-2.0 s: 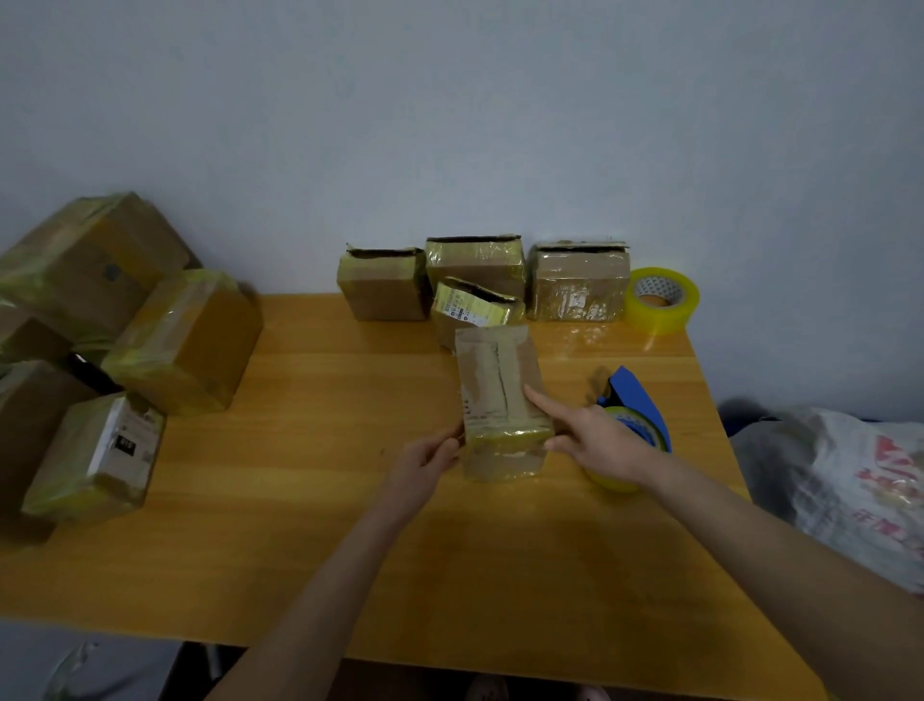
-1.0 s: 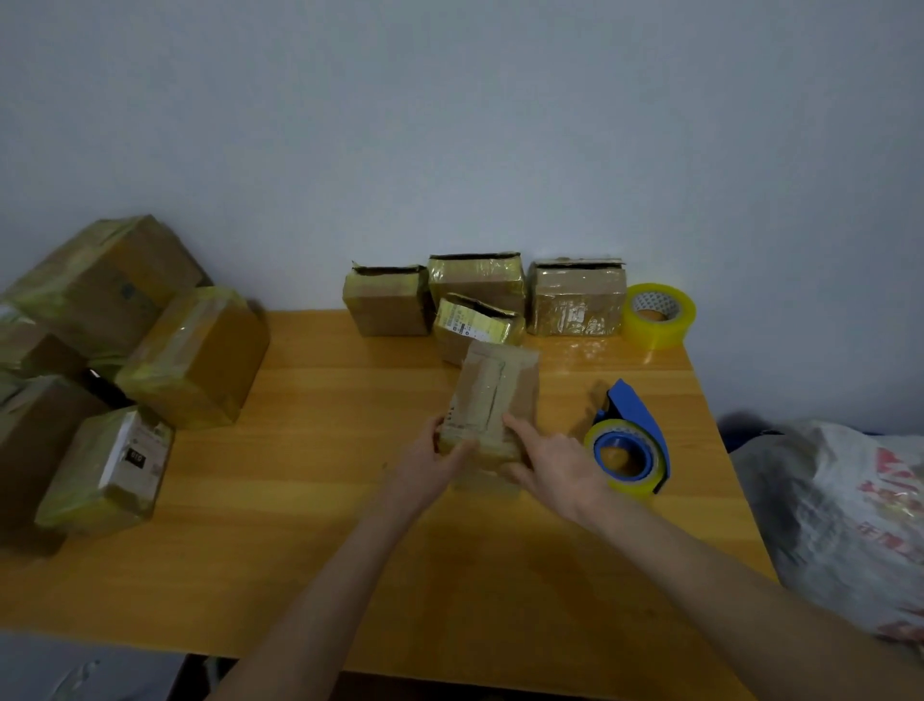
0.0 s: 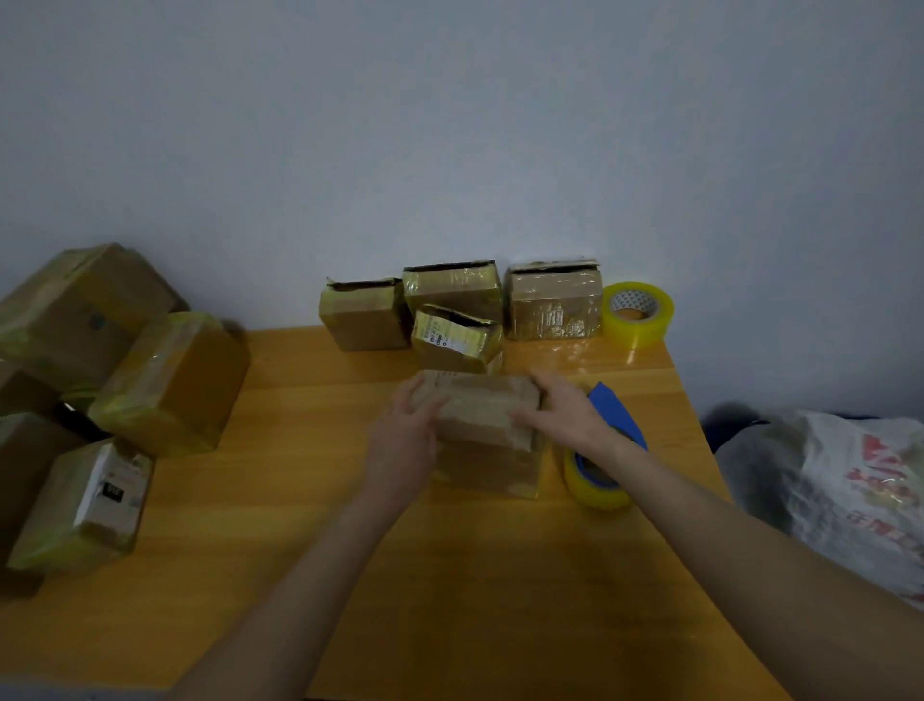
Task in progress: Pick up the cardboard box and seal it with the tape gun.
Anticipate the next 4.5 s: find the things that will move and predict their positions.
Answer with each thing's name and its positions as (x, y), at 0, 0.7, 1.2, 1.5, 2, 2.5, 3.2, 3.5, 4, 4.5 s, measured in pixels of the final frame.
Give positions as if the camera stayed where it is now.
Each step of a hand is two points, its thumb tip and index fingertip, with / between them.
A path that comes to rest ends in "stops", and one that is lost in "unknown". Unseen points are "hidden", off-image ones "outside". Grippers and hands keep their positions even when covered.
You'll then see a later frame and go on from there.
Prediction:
blue tape gun with tape roll: (605, 447) (604, 449) (596, 432) (582, 405) (554, 417) (574, 448) (607, 448) (604, 447) (593, 454) (582, 461)
left hand: (437, 426)/(447, 381) (489, 476)/(505, 410) (473, 464)/(485, 400) (465, 363)/(462, 372) (470, 402)/(472, 413) (380, 422)/(380, 437) (369, 430)/(371, 446) (371, 434)/(373, 450) (383, 435)/(380, 453) (372, 438)/(365, 408)
right hand: (506, 408)/(526, 362) (594, 435)/(631, 417) (615, 447)/(623, 437) (578, 408)/(589, 383) (572, 447)/(554, 381) (598, 468)/(558, 400) (619, 474)/(600, 407) (617, 471)/(602, 409) (599, 481)/(595, 420) (584, 486)/(583, 422)

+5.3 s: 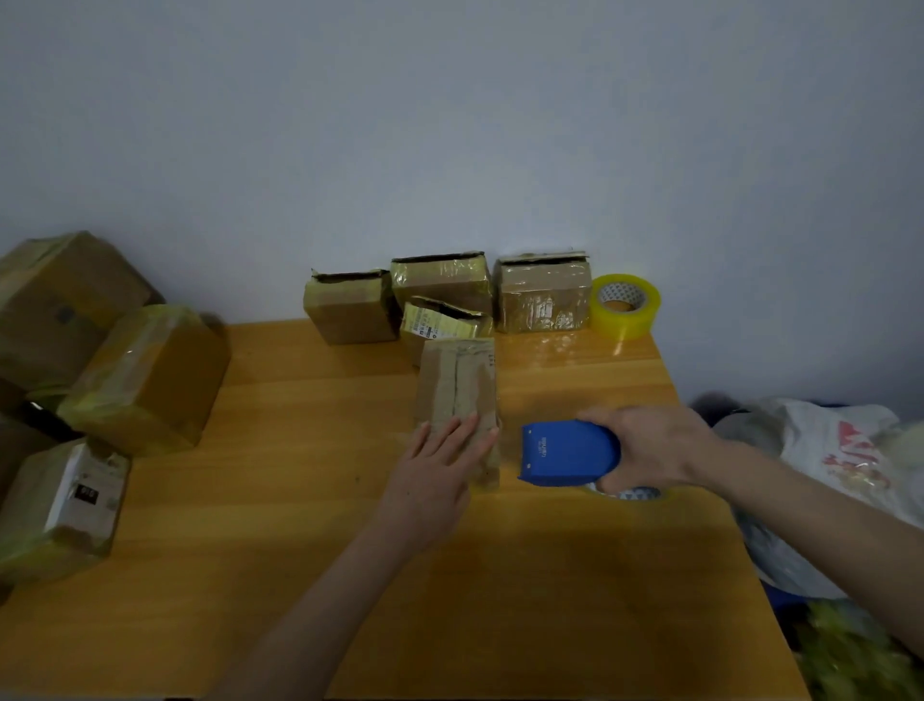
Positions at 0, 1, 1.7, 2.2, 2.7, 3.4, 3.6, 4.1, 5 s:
blue tape gun with tape roll: (585, 457) (557, 456) (550, 453) (550, 446) (606, 429) (572, 439) (581, 433) stops
left hand: (467, 472)/(491, 420) (470, 473)/(495, 424) (469, 469)/(495, 420) (465, 465)/(493, 418) (470, 468)/(493, 421) (387, 464)/(390, 441) (410, 439)/(401, 418) (435, 421)/(429, 425) (431, 446)/(411, 444)
right hand: (593, 479)/(568, 422) (542, 474)/(549, 429) (547, 481)/(543, 428) (546, 472)/(540, 420) (598, 448)/(592, 409) (529, 413)/(544, 393) (473, 427)/(480, 414) (447, 428)/(491, 424) (479, 446)/(492, 406)

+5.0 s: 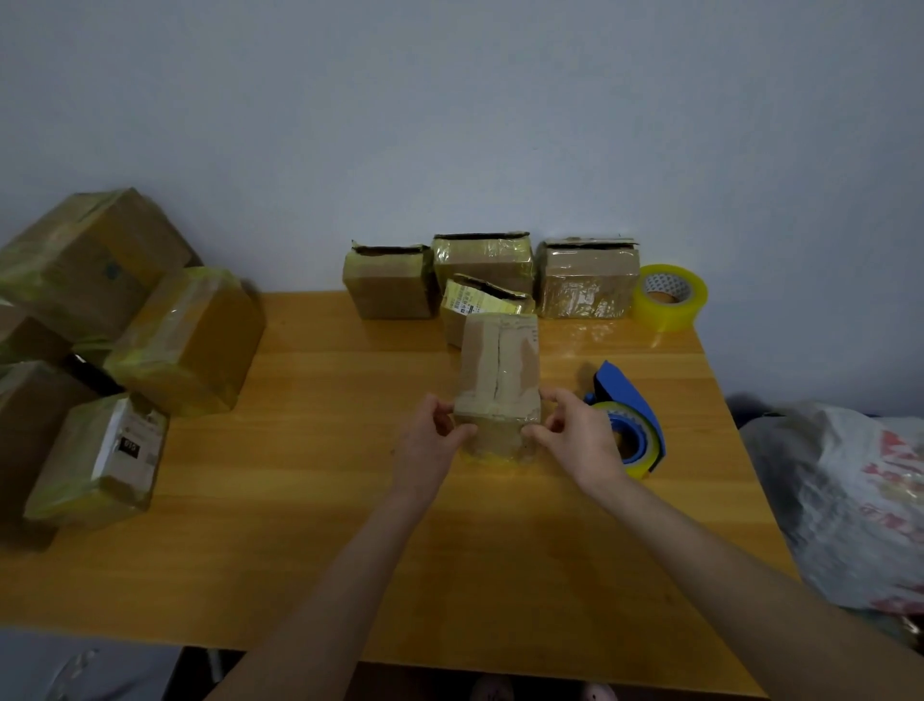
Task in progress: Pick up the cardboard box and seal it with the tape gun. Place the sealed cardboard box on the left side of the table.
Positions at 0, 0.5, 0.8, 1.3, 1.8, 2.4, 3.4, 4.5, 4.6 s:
brown cardboard box: (500, 386) (498, 382) (499, 382) (497, 383) (488, 382) (315, 322) (113, 266) (121, 267) (121, 267)
left hand: (475, 423)/(456, 420) (485, 421)/(459, 371) (494, 424)/(463, 378) (485, 391)/(470, 380) (478, 390)/(451, 378) (250, 332)/(262, 339) (18, 227)/(27, 206) (477, 329)/(461, 301) (476, 323)/(453, 296)
right hand: (523, 426)/(537, 388) (508, 424)/(526, 363) (504, 416)/(538, 350) (496, 396)/(522, 391) (484, 395)/(510, 400) (298, 351)/(325, 338) (73, 235)/(131, 242) (518, 331)/(539, 301) (531, 337)/(552, 304)

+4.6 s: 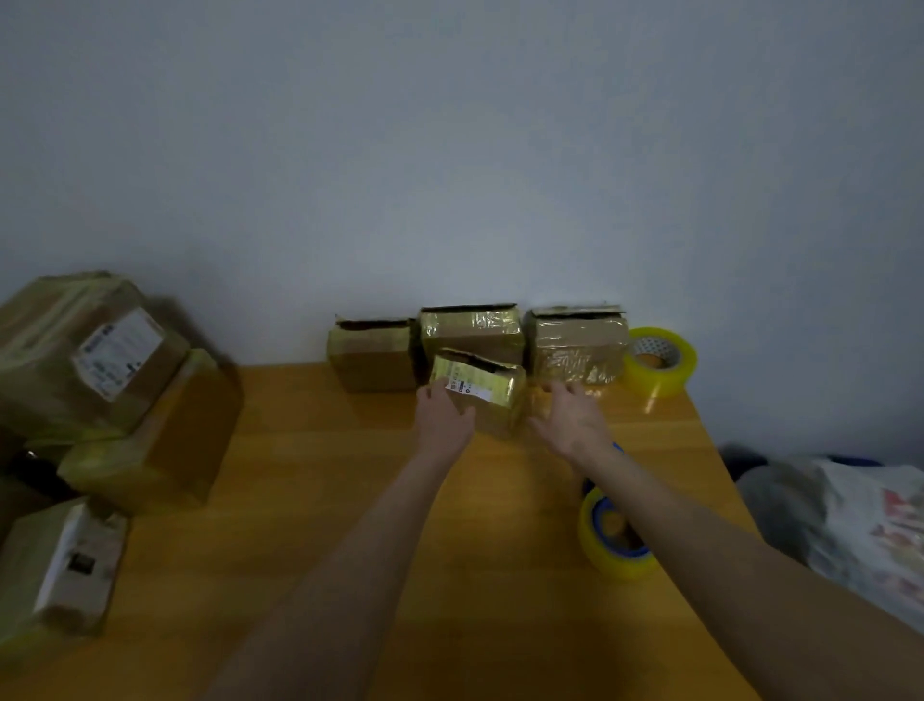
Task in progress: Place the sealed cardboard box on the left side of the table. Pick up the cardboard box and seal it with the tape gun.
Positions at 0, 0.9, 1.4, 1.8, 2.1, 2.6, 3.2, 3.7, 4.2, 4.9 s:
blue tape gun with tape roll: (619, 516) (619, 516) (619, 516) (619, 516) (619, 516) (640, 508) (609, 470) (588, 495) (599, 479) (597, 483)
small cardboard box with yellow label: (478, 392) (490, 453) (533, 530) (548, 531) (554, 533) (562, 534) (559, 541) stops
left hand: (469, 406)/(443, 377) (463, 404)/(449, 401) (513, 524)/(488, 492) (529, 531)/(514, 487) (563, 564)/(552, 504) (536, 558)/(543, 503) (530, 557)/(528, 500) (529, 557)/(524, 514) (504, 470)/(507, 485) (513, 477)/(517, 488)
right hand: (527, 419)/(545, 381) (519, 428)/(519, 411) (576, 533)/(566, 494) (585, 528)/(585, 506) (585, 519)/(585, 508) (660, 516)/(685, 528) (621, 478)/(621, 440) (620, 527)/(612, 473) (634, 522)/(607, 471) (635, 525)/(607, 474)

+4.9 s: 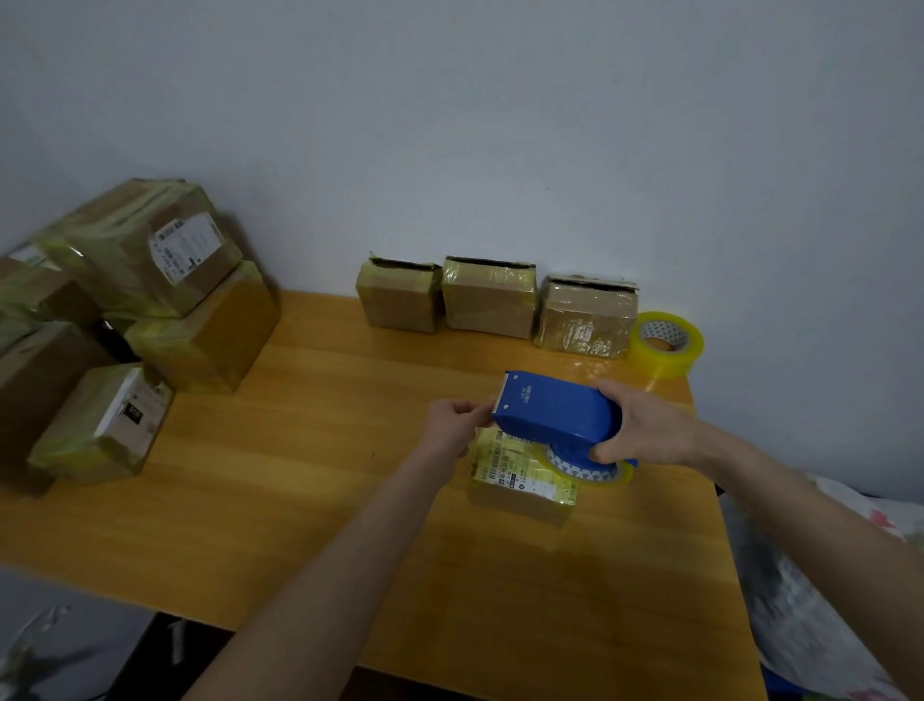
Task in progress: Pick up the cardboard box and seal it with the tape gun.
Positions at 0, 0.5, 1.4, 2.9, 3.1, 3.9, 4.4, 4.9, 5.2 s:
blue tape gun with tape roll: (566, 422) (575, 418) (579, 441) (620, 483) (589, 477) (622, 497) (609, 478) (626, 428) (603, 439)
small cardboard box with yellow label: (523, 477) (523, 477) (523, 477) (517, 457) (496, 449) stops
left hand: (492, 401)/(494, 412) (465, 394)/(460, 407) (476, 416)/(468, 429) (456, 468)/(490, 411) (479, 469)/(502, 413) (502, 473)/(517, 423) (501, 473)/(518, 423) (500, 437)/(471, 395) (496, 437)/(462, 392)
right hand: (588, 456)/(572, 408) (587, 432)/(564, 378) (577, 452)/(569, 405) (636, 509)/(624, 449) (592, 505)/(591, 444) (628, 520)/(608, 450) (596, 486)/(583, 453) (608, 415)/(625, 395) (596, 420)/(614, 433)

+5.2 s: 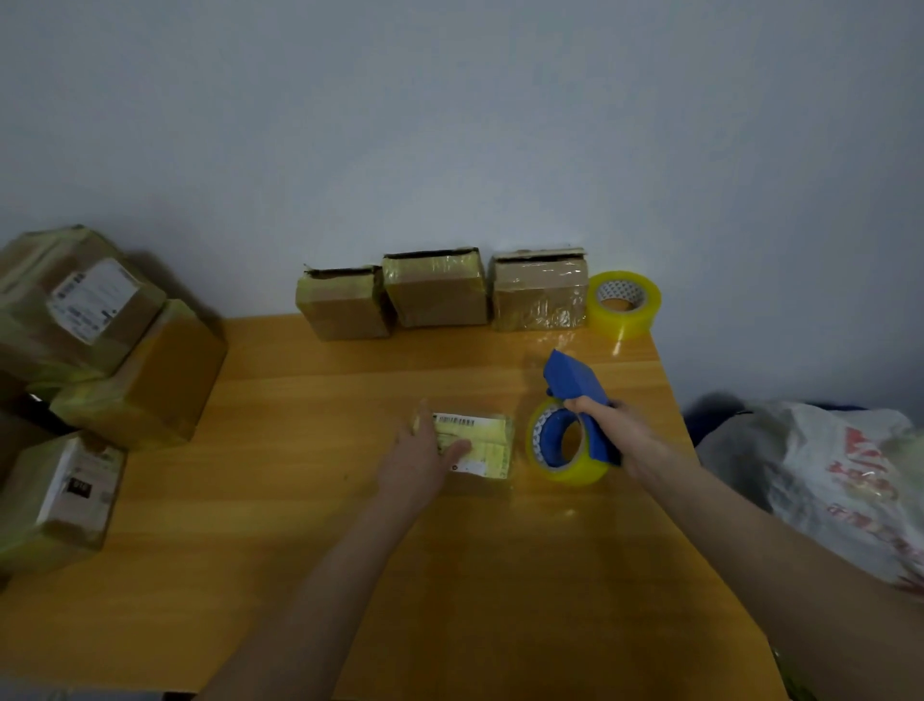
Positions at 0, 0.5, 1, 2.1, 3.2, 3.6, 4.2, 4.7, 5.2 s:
blue tape gun with tape roll: (573, 416) (578, 405) (567, 410) (554, 418) (592, 441) (617, 435) (589, 448) (562, 456) (597, 471)
small cardboard box with yellow label: (466, 449) (465, 430) (481, 419) (484, 420) (484, 420) (484, 420) (484, 420) (470, 416) (475, 418)
left hand: (463, 438)/(422, 398) (503, 463)/(505, 410) (479, 456)/(483, 399) (478, 394)/(486, 399) (404, 431)/(404, 452) (411, 442)/(415, 465) (441, 445)/(441, 465) (471, 469)/(490, 419) (463, 478)/(492, 421)
right hand: (561, 401)/(583, 409) (560, 406)/(586, 385) (560, 430)/(571, 387) (562, 458)/(543, 394) (599, 465)/(557, 397) (622, 457)/(585, 387) (589, 471)/(561, 411) (560, 479)/(541, 416) (600, 495)/(576, 424)

